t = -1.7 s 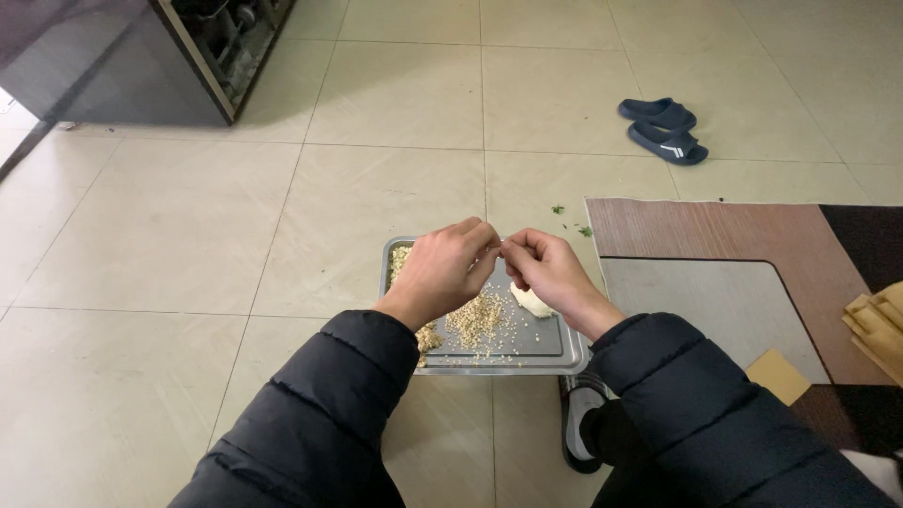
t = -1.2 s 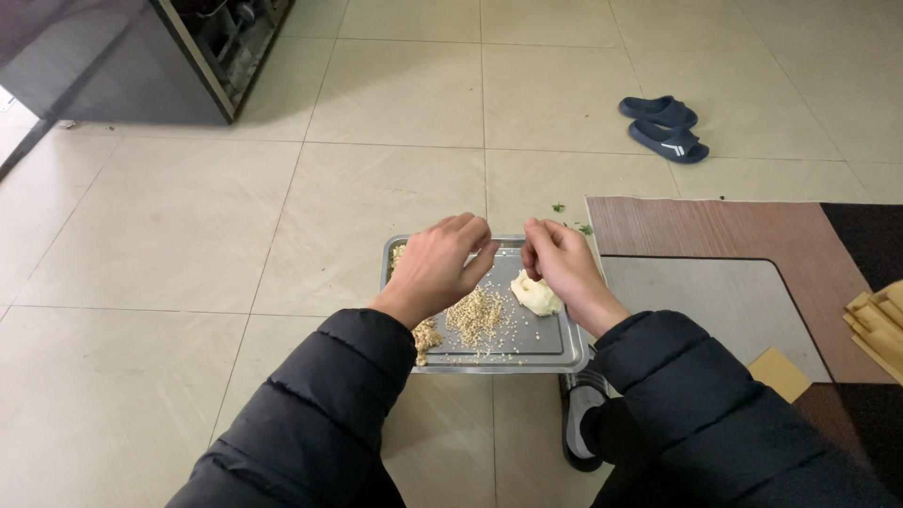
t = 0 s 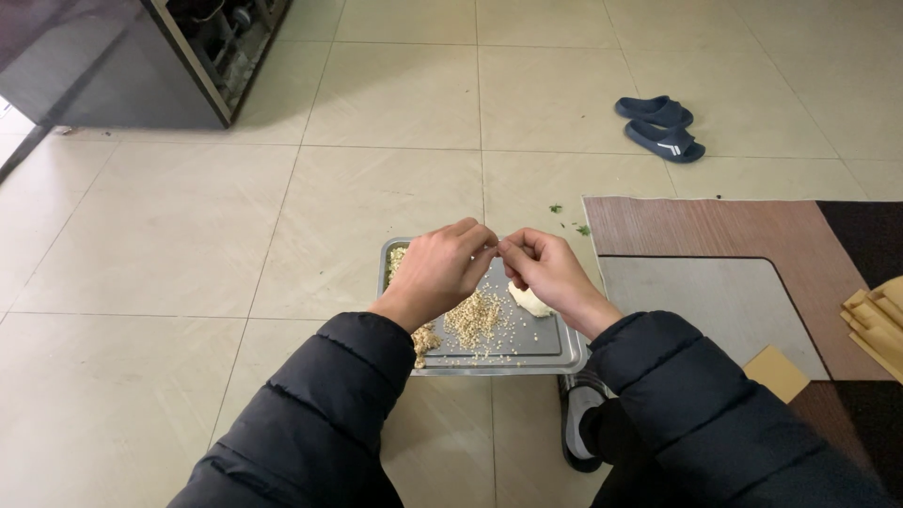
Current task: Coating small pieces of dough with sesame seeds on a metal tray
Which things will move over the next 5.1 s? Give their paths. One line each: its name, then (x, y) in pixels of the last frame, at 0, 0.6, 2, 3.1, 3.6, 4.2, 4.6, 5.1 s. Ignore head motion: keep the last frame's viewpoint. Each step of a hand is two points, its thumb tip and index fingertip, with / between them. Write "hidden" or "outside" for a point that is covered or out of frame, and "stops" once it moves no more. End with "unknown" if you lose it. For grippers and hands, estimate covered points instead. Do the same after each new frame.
left hand: (490, 252)/(487, 249) (484, 248)/(469, 257) (489, 252)/(486, 248) (494, 255)/(472, 267) (490, 256)/(475, 265) (493, 256)/(489, 248) (489, 252)/(482, 254) (491, 252)/(476, 257)
right hand: (502, 248)/(499, 258) (516, 236)/(509, 258) (501, 248)/(499, 259) (508, 240)/(505, 259) (514, 236)/(511, 255) (502, 248)/(499, 258) (498, 252)/(496, 263) (507, 236)/(505, 265)

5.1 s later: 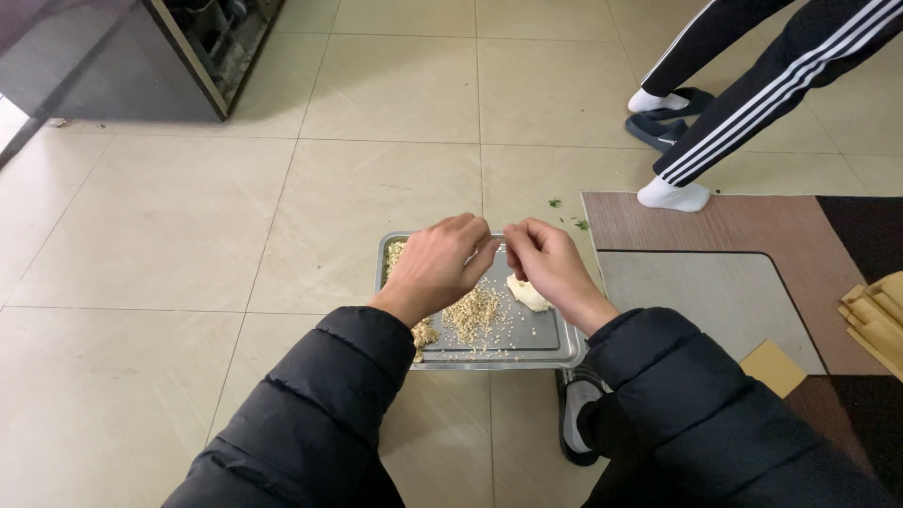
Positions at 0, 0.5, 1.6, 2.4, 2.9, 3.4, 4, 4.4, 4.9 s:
small piece of white dough: hidden hidden hidden (505, 248) (532, 243) (524, 253) (518, 252) (508, 249) (508, 250)
left hand: (490, 245)/(475, 250) (476, 245)/(454, 256) (479, 249)/(478, 239) (495, 250)/(482, 255) (491, 252)/(474, 259) (490, 251)/(482, 254) (499, 265)/(492, 258) (501, 255)/(491, 253) (495, 245)/(483, 246)
right hand: (506, 229)/(504, 258) (573, 216)/(572, 246) (526, 244)/(521, 250) (513, 246)/(503, 250) (528, 247)/(519, 226) (527, 246)/(511, 231) (508, 258)/(500, 226) (511, 254)/(499, 236) (518, 258)/(495, 239)

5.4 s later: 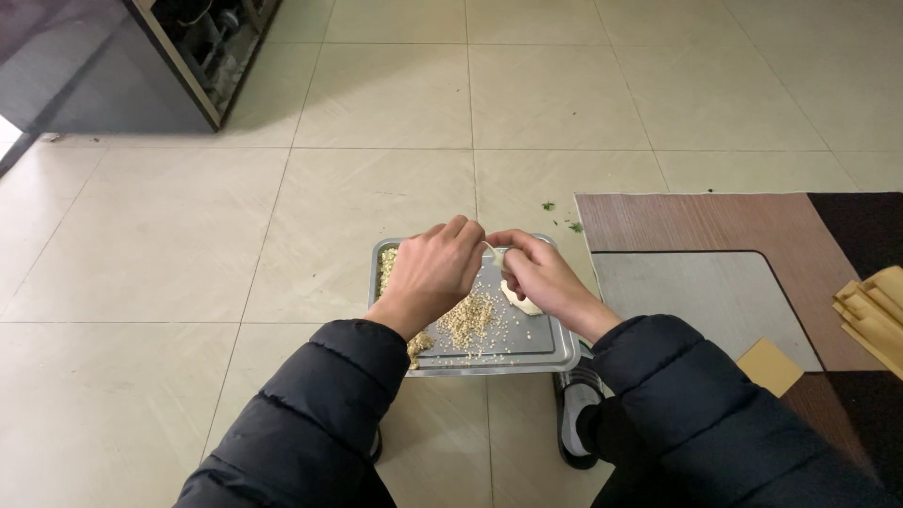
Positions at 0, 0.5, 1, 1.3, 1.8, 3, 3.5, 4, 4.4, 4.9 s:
small piece of white dough: (498, 257) (502, 260) (503, 254) (522, 260) (495, 243) stops
left hand: (482, 243)/(467, 245) (479, 238)/(466, 242) (470, 234)/(460, 236) (456, 224)/(449, 221) (484, 244)/(490, 229) (488, 248)/(481, 254) (486, 245)/(470, 254) (480, 245)/(474, 249) (485, 245)/(470, 251) (488, 244)/(475, 251)
right hand: (513, 260)/(485, 247) (508, 257)/(486, 257) (491, 251)/(482, 265) (503, 259)/(488, 254) (500, 245)/(485, 253) (504, 250)/(495, 255) (515, 237)/(509, 255) (509, 243)/(498, 252) (512, 239)/(501, 251) (520, 231)/(506, 253)

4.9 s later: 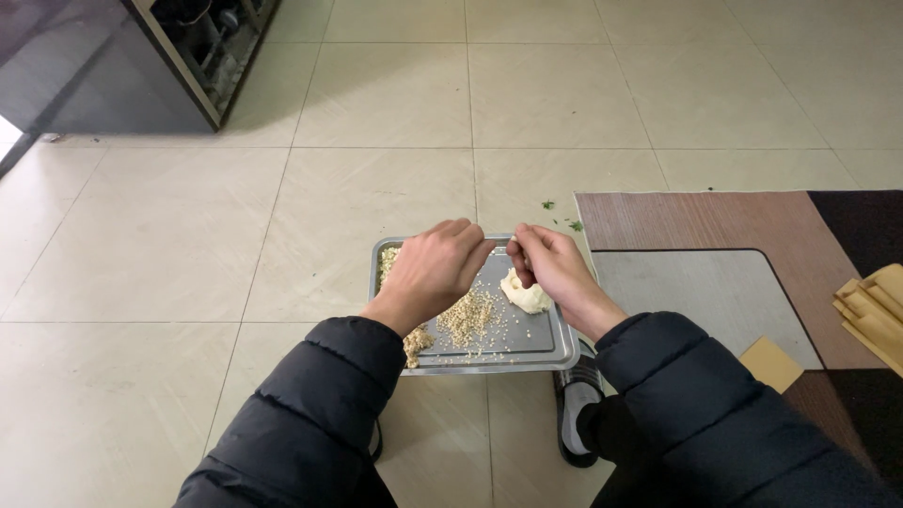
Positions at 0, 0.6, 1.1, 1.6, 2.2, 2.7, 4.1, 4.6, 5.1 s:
left hand: (487, 243)/(474, 250) (486, 247)/(491, 239) (487, 252)/(483, 253) (475, 242)/(465, 247) (482, 248)/(463, 258) (481, 245)/(468, 254) (489, 248)/(488, 245) (480, 240)/(468, 247) (488, 243)/(467, 257)
right hand: (519, 230)/(505, 252) (496, 246)/(493, 256) (498, 250)/(493, 261) (505, 242)/(500, 257) (510, 236)/(500, 256) (516, 231)/(512, 252) (501, 244)/(498, 257) (511, 230)/(507, 257) (511, 233)/(501, 254)

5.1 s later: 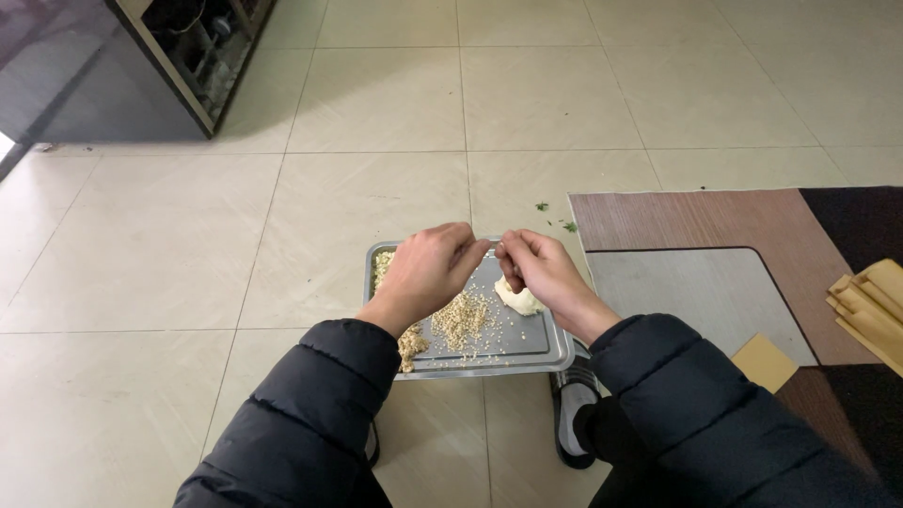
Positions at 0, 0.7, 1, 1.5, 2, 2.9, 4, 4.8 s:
left hand: (483, 246)/(462, 260) (477, 255)/(478, 253) (485, 258)/(488, 248) (480, 254)/(487, 242) (483, 258)/(480, 255) (481, 252)/(469, 259) (482, 258)/(485, 246) (482, 258)/(479, 256)
right hand: (506, 236)/(496, 257) (504, 238)/(498, 264) (493, 244)/(493, 264) stops

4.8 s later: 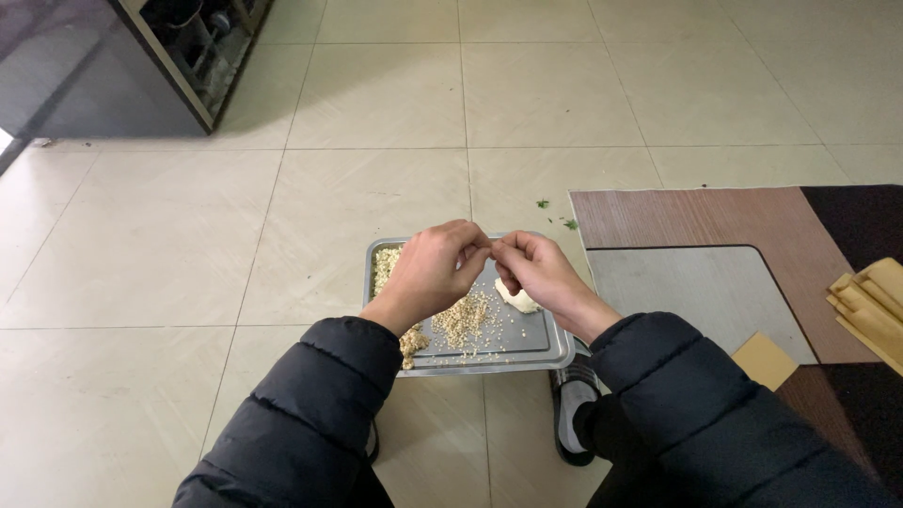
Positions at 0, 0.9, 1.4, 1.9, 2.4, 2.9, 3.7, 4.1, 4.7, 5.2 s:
left hand: (482, 256)/(480, 253) (480, 248)/(468, 258) (484, 248)/(466, 263) (476, 249)/(481, 244) (481, 253)/(480, 248) (468, 237)/(458, 245) (478, 247)/(466, 255) (483, 245)/(472, 251) (480, 252)/(479, 249) (483, 259)/(475, 259)
right hand: (495, 247)/(495, 261) (497, 247)/(493, 256) (506, 232)/(502, 259) (504, 238)/(499, 251) (493, 247)/(491, 257) (499, 245)/(497, 268) (504, 236)/(497, 260) (504, 237)/(497, 258) (492, 246)/(489, 258) (492, 253)/(488, 267)

